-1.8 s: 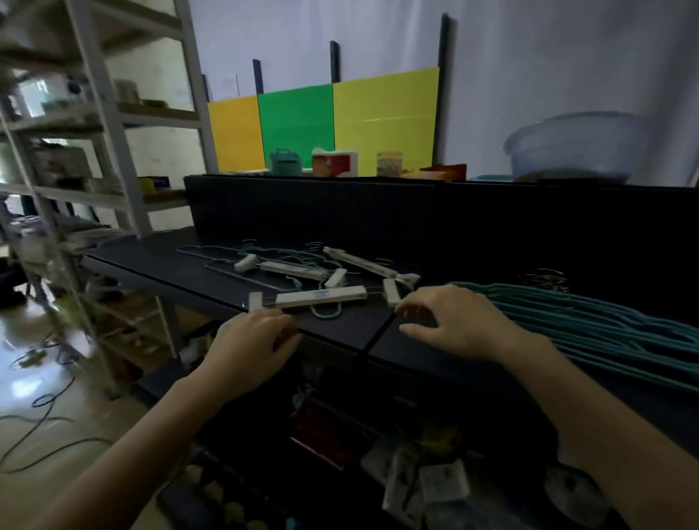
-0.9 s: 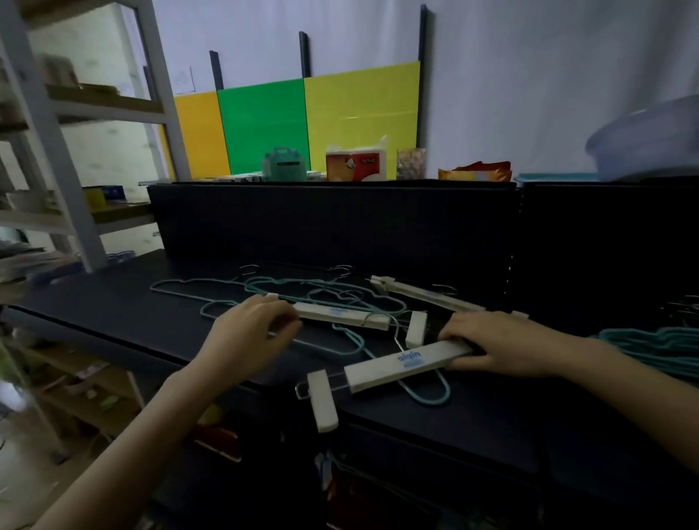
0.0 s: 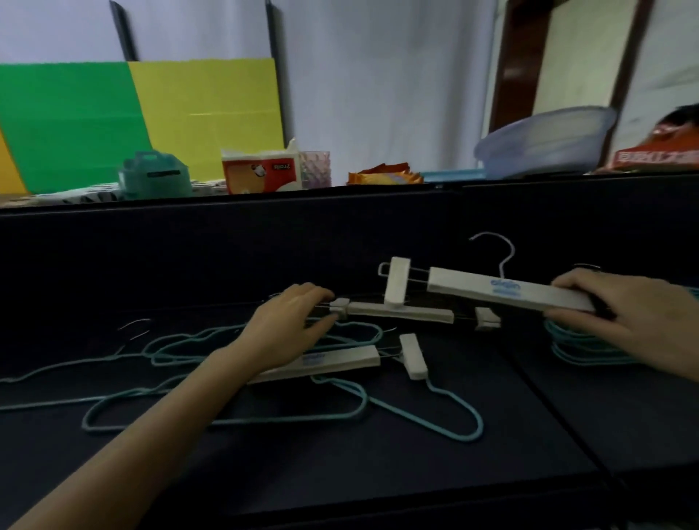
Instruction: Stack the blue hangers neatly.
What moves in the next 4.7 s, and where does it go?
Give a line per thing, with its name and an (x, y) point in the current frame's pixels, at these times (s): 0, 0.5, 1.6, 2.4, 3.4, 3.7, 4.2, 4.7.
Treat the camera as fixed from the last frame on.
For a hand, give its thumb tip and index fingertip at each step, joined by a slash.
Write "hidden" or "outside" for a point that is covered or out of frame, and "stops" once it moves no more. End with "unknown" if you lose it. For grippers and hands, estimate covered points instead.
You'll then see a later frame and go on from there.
white clip hanger: (507, 290) (589, 334) outside outside outside outside outside outside
white clip hanger: (402, 314) (401, 313) outside outside outside outside outside hidden
left hand: (340, 308)/(339, 286) (380, 312)/(375, 313) outside/(684, 260) outside outside outside outside outside
right hand: (568, 309)/(546, 293) (672, 376)/(644, 351) outside outside outside outside outside outside

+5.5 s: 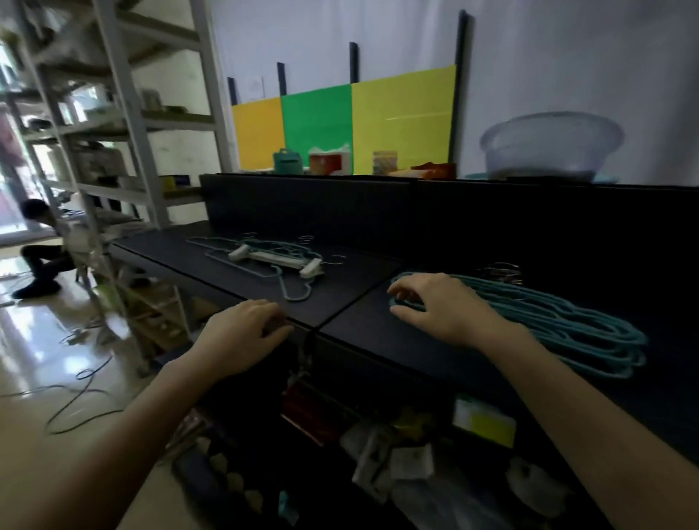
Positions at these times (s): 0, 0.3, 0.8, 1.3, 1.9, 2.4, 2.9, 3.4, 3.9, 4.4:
white clip hanger: (275, 259) (275, 259) (275, 259) (275, 259) (274, 257) (266, 256) (263, 256) (268, 257) (276, 239) (349, 297)
blue hanger: hidden hidden hidden (291, 251) (291, 251) (289, 253) (287, 251) (282, 234) (284, 216) (359, 239)
left hand: (297, 319)/(293, 309) (221, 306)/(220, 298) (224, 254)/(225, 251) (249, 239)/(253, 236) (266, 244)/(279, 237) (265, 241)/(278, 239) (260, 245)/(277, 238) (252, 235)/(267, 217) (259, 222)/(267, 204) (312, 244)/(341, 221)
right hand: (386, 303)/(384, 286) (308, 292)/(311, 281) (293, 250)/(298, 243) (296, 245)/(302, 242) (268, 259)/(287, 249) (263, 255)/(280, 252) (264, 258)/(277, 252) (269, 261)/(283, 258) (278, 244)/(297, 238) (334, 305)/(374, 304)

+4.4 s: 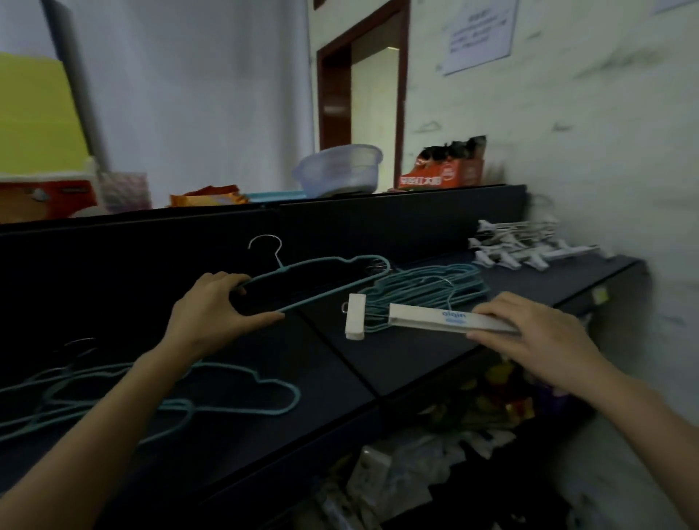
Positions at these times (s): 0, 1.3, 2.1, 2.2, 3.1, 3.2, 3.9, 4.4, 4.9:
white clip hanger: (453, 320) (525, 260) (515, 214) (508, 214) (504, 230) stops
blue hanger: (289, 285) (417, 273) hidden hidden hidden hidden hidden hidden hidden
left hand: (282, 313)/(252, 274) (443, 252)/(426, 239) (476, 226)/(466, 227) (474, 226)/(463, 228) (446, 252)/(432, 253) (438, 261)/(422, 261) (310, 430)/(282, 430) (124, 514)/(98, 505) outside
right hand: (468, 331)/(462, 314) (538, 263)/(531, 258) (523, 216)/(521, 213) (515, 217)/(512, 213) (488, 227)/(474, 218) (479, 231)/(465, 222) (370, 354)/(345, 341) (220, 408)/(197, 379) (184, 420)/(195, 355)

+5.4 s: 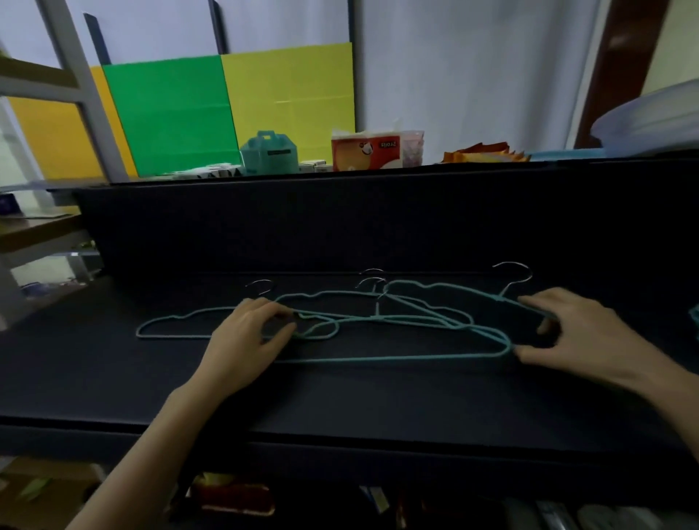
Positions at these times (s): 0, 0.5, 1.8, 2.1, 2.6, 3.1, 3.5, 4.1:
blue hanger: (486, 314) (550, 278) outside outside outside outside outside outside
blue hanger: (377, 339) (375, 344) outside outside outside outside outside hidden
left hand: (294, 322)/(295, 311) (346, 363)/(348, 303) outside/(662, 306) outside outside outside outside outside/(670, 305)
right hand: (503, 353)/(511, 296) (551, 331)/(598, 276) outside unknown

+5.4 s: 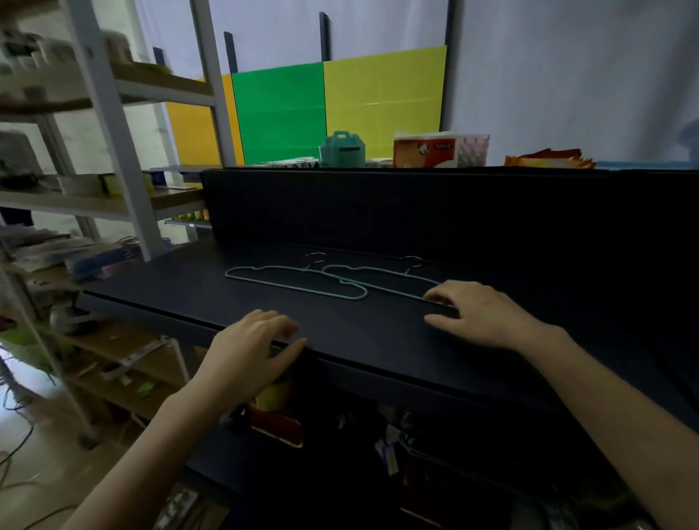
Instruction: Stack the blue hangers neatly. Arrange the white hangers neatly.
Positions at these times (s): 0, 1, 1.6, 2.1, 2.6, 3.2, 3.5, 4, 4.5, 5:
small blue hanger: (395, 284) (413, 262) (405, 304) (527, 355) outside outside outside outside outside hidden
small blue hanger: (297, 282) (292, 277) (294, 282) (380, 288) (686, 358) outside outside outside hidden hidden
left hand: (309, 332)/(306, 320) (268, 276)/(292, 259) (273, 293)/(302, 266) (355, 305)/(391, 271) (695, 390)/(651, 328) outside outside outside outside outside
right hand: (421, 314)/(419, 289) (386, 272)/(427, 249) (352, 317)/(437, 292) (477, 379)/(572, 341) outside unknown

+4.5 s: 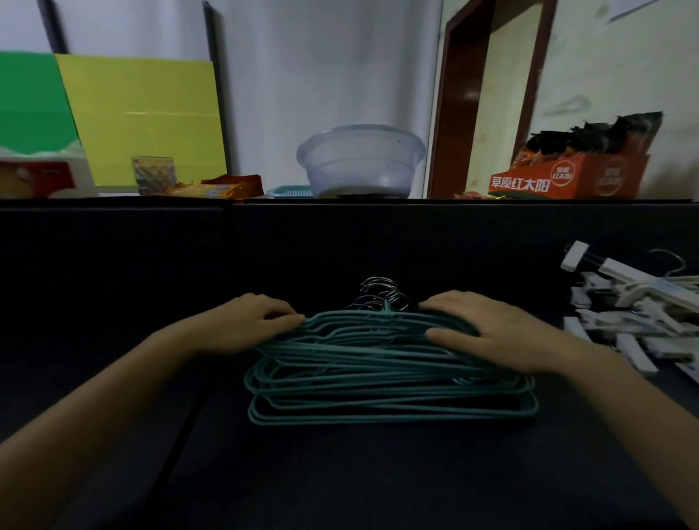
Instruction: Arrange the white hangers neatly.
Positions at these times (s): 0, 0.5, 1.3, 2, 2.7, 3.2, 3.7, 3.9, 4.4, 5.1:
left hand: (304, 315)/(311, 321) (265, 304)/(300, 317) (297, 348)/(305, 346) (291, 370)/(286, 364) (282, 324)/(309, 345) (289, 327)/(314, 347) (291, 374)/(287, 362) (285, 358)/(280, 361) (283, 372)/(269, 371) (266, 375)/(250, 377)
right hand: (428, 331)/(412, 304) (502, 315)/(475, 329) (482, 351)/(474, 349) (492, 367)/(517, 355) (537, 320)/(487, 342) (509, 321)/(477, 335) (489, 375)/(499, 359) (492, 367)/(512, 355) (501, 377)/(521, 369) (515, 380)/(523, 378)

